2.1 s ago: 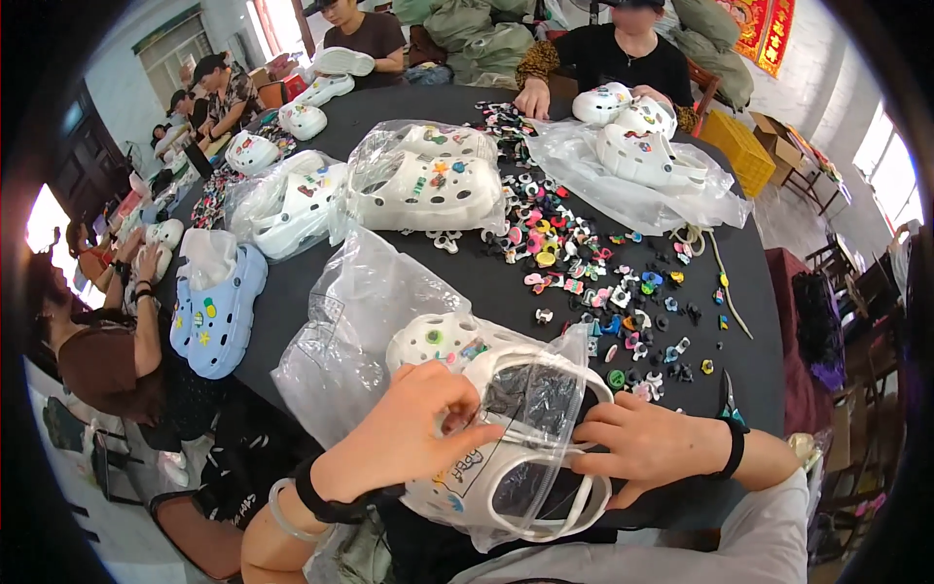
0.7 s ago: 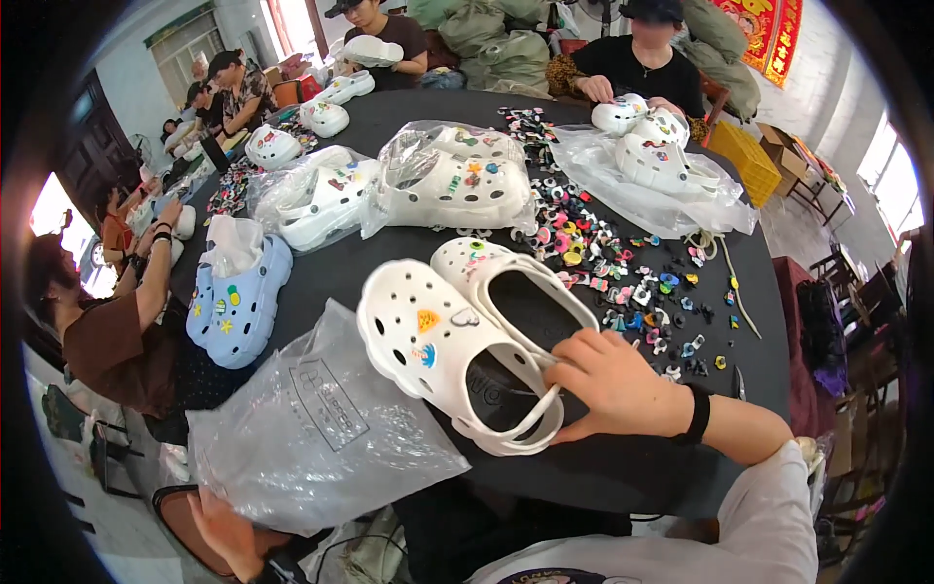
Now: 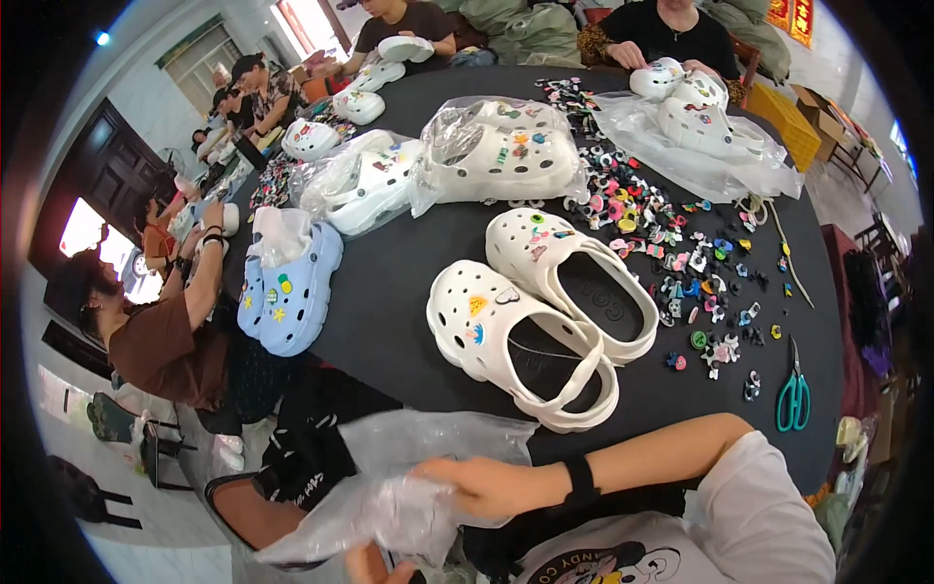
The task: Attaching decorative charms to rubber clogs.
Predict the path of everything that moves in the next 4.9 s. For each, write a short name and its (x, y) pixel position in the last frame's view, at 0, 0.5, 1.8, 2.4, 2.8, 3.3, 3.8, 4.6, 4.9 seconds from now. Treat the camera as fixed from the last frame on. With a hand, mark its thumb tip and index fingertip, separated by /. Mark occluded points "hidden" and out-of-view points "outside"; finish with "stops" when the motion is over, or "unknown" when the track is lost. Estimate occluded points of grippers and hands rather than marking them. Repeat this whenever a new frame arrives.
white clog with palm tree and cherry charms: (565, 279) (565, 279) (565, 279) (565, 279) (565, 279) (565, 279) (565, 279) (564, 267) (576, 307)
clear plastic bag: (401, 485) (414, 489) (456, 395) (510, 451) (548, 485) (630, 317) (587, 289) (586, 288) (513, 233)
left hand: (391, 566)/(361, 523) (417, 491)/(370, 457) (458, 385)/(436, 376) (467, 525)/(451, 466) (520, 533)/(484, 466) (572, 439)/(557, 390) (581, 425)/(573, 378) (529, 317)/(561, 284) (504, 299)/(477, 288)
right hand: (451, 514)/(410, 473) (488, 534)/(459, 505) (530, 442)/(496, 421) (563, 523)/(498, 514) (540, 500)/(459, 447) (691, 334)/(650, 302) (603, 304)/(580, 271) (598, 328)/(587, 303) (677, 291)/(669, 245)

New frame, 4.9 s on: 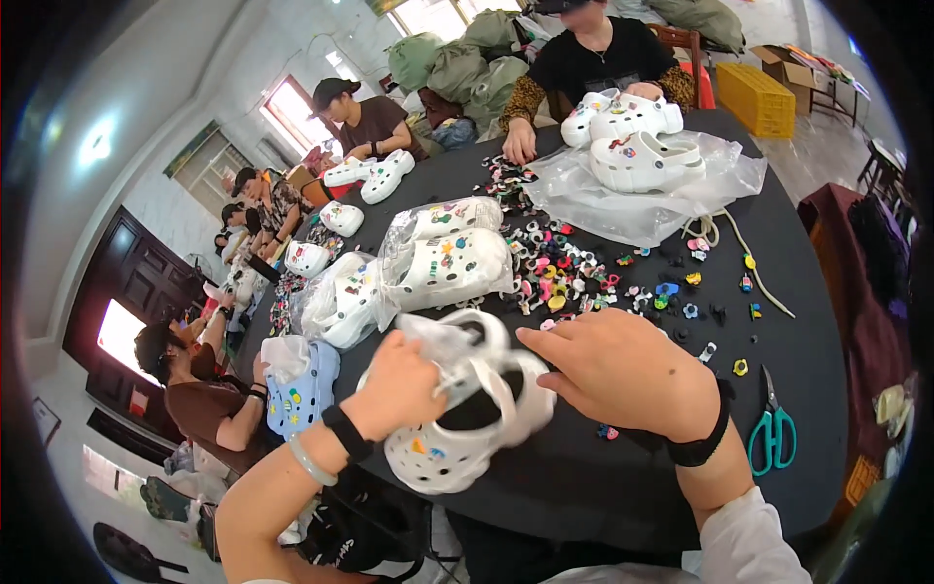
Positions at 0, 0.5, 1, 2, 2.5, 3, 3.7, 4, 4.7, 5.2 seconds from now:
white clog with palm tree and cherry charms: (511, 391) (417, 437) (421, 440) (432, 471) (363, 472) (363, 472) (452, 466) stops
white clog with pizza and heart charms: (455, 416) (472, 397) (470, 399) (505, 412) stops
clear plastic bag: (438, 342) (402, 394) (400, 395) (422, 422) stops
left hand: (439, 398)/(418, 391) (391, 388)/(388, 398) (460, 513)/(403, 454) (431, 454)/(423, 412) (307, 567)/(302, 552) outside (478, 526)/(444, 531) (478, 525)/(458, 532) (458, 522)/(447, 530) (460, 500)/(434, 481)
right hand: (547, 385)/(536, 343) (517, 392)/(501, 349) (480, 382)/(464, 345) (510, 410)/(477, 369) (518, 435)/(475, 385) (522, 457)/(477, 410) (493, 556)/(509, 531) (494, 545)/(507, 529) (480, 542)/(505, 527) (473, 490)/(474, 460)

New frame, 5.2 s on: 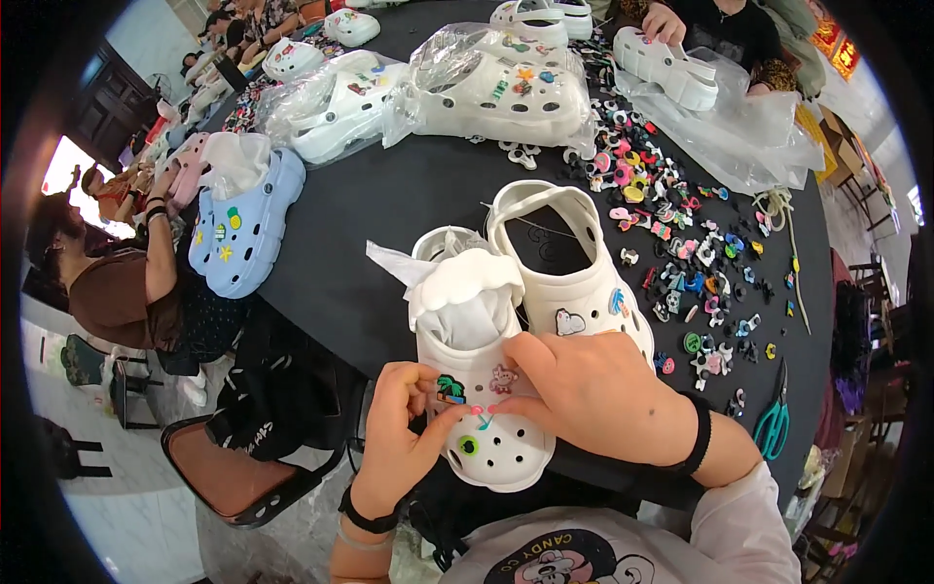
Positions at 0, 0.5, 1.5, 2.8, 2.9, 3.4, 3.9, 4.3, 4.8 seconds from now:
white clog with palm tree and cherry charms: (473, 361) (474, 361) (470, 361) (476, 360) (480, 356) (477, 361) (480, 361) (477, 356) (470, 341)
small white charm: hidden hidden hidden hidden hidden (528, 441) (530, 436) (516, 424) (511, 414)
left hand: (462, 411)/(434, 380) (462, 416)/(445, 390) (483, 443)/(484, 418) (490, 441)/(471, 409) (484, 435)/(473, 407) (538, 487)/(487, 432) (542, 476)/(488, 436) (538, 473)/(482, 432) (530, 458)/(472, 418)
right hand: (510, 409)/(524, 365) (523, 403)/(521, 379) (526, 408)/(514, 381) (690, 318)/(693, 304) (690, 323)/(693, 310) (547, 450)/(536, 436) (546, 447)/(542, 433) (530, 424)/(528, 406) (518, 418)/(527, 403)

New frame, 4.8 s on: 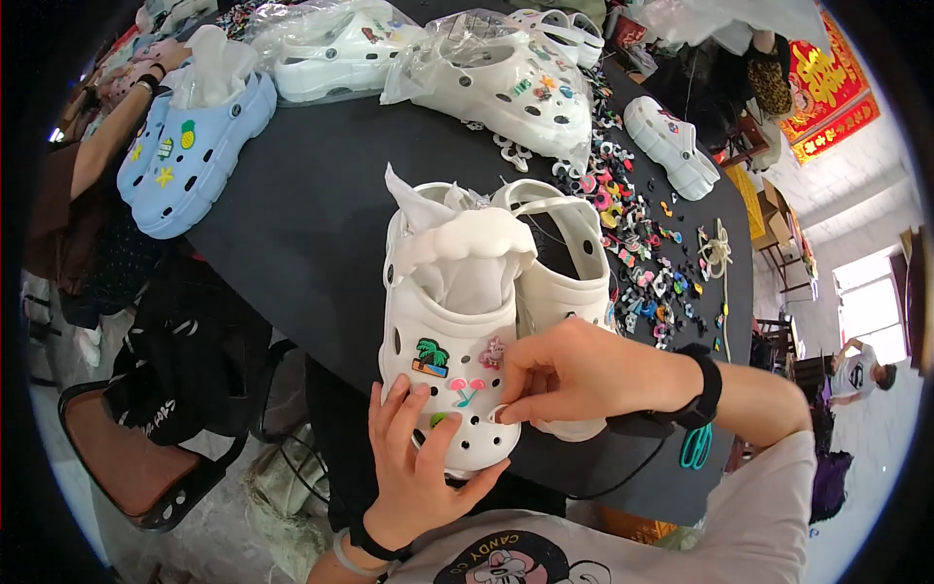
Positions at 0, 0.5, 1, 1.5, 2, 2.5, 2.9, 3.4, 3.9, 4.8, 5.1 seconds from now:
white clog with palm tree and cherry charms: (452, 333) (457, 333) (474, 340) (479, 338) (473, 336) (458, 348) (445, 349) (428, 328) stops
small white charm: (499, 415) (505, 427) (498, 428) (503, 429) (509, 431) hidden hidden hidden (544, 378) hidden hidden
small pink charm: hidden hidden hidden hidden hidden hidden hidden hidden hidden (662, 378) (647, 390)
left hand: (499, 461)/(456, 417) (504, 470)/(462, 437) (507, 483)/(479, 460) (513, 479)/(480, 460) (507, 484)/(482, 457) (484, 479)/(455, 454) (491, 472)/(466, 453) (445, 455)/(408, 417) (453, 459)/(419, 400) (446, 459)/(438, 405) (455, 461)/(443, 412)
right hand: (509, 419)/(515, 403) (514, 429)/(566, 407) (490, 431)/(524, 399) (490, 418)/(523, 379) (500, 438)/(512, 382) (481, 445)/(496, 385) (472, 430)/(496, 374) (453, 427)/(468, 369) (550, 394)/(549, 372) (655, 388)/(661, 373) (655, 397)/(646, 384)

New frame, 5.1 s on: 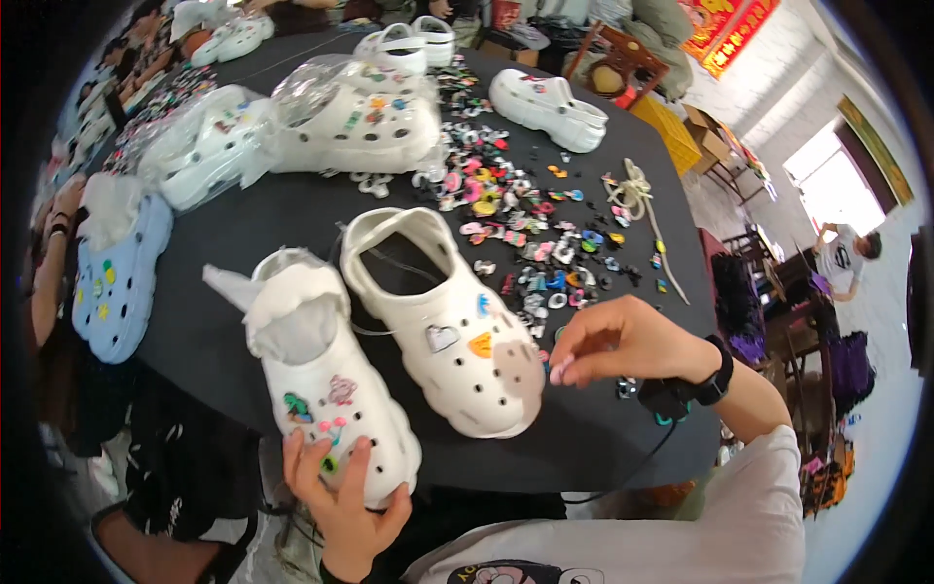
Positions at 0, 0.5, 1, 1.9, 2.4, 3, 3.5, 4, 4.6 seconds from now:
white clog with palm tree and cherry charms: (328, 377) (332, 380) (343, 372) (365, 365) (367, 368) (343, 371) (324, 374) (323, 380) (319, 381)
small pink charm: (559, 371) (389, 438) (406, 437) (421, 446) (400, 446) (401, 445) (395, 428) (369, 472) (347, 469)
left hand: (395, 488)/(361, 446) (418, 479)/(348, 462) (430, 481)/(361, 466) (445, 495)/(380, 484) (439, 501)/(381, 492) (430, 487)/(367, 476) (412, 485)/(349, 465) (365, 498)/(329, 470) (336, 464)/(327, 459)
right hand: (569, 376)/(557, 364) (383, 445)/(391, 434) (399, 445)/(422, 432) (397, 446)/(424, 415) (385, 446)/(407, 415) (391, 450)/(415, 412) (396, 439)/(393, 408) (378, 484)/(378, 462) (428, 495)/(403, 445)

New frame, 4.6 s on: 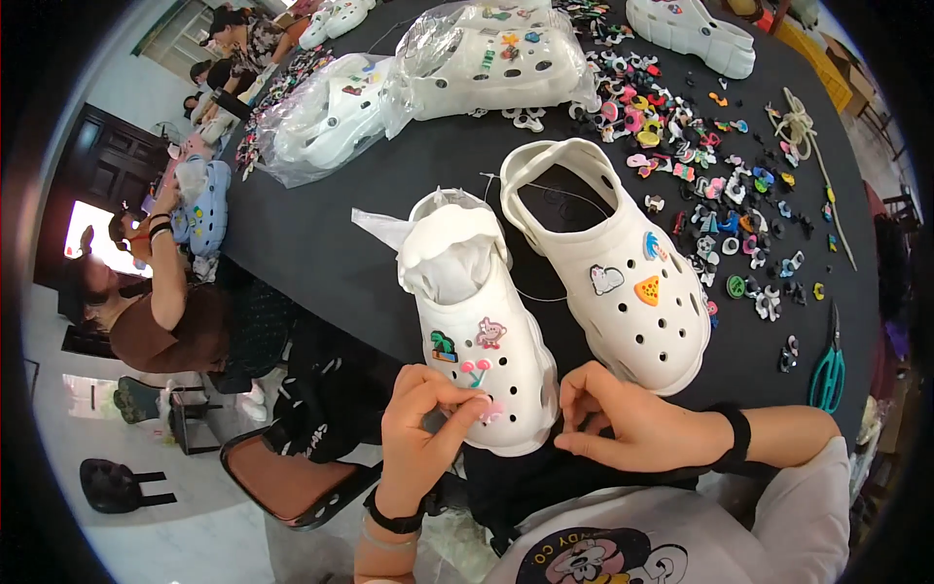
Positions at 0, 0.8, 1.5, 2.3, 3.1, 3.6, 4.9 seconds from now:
white clog with palm tree and cherry charms: (473, 321) (428, 347) (431, 357) (438, 361) (461, 345) (462, 359) (436, 363)
small pink charm: (489, 410) (473, 453) (485, 459) (497, 461) (511, 451) hidden hidden
left hand: (480, 405)/(471, 399) (480, 460)/(465, 444) (488, 468)/(471, 459) (502, 463)/(473, 408) (502, 446)/(488, 390) (528, 475)/(505, 409) unknown
right hand: (563, 447)/(551, 392) (539, 450)/(538, 357) (540, 459)/(526, 359) (542, 461)/(528, 362) (545, 471)/(533, 350) (532, 472)/(529, 340) (514, 460)/(513, 359)

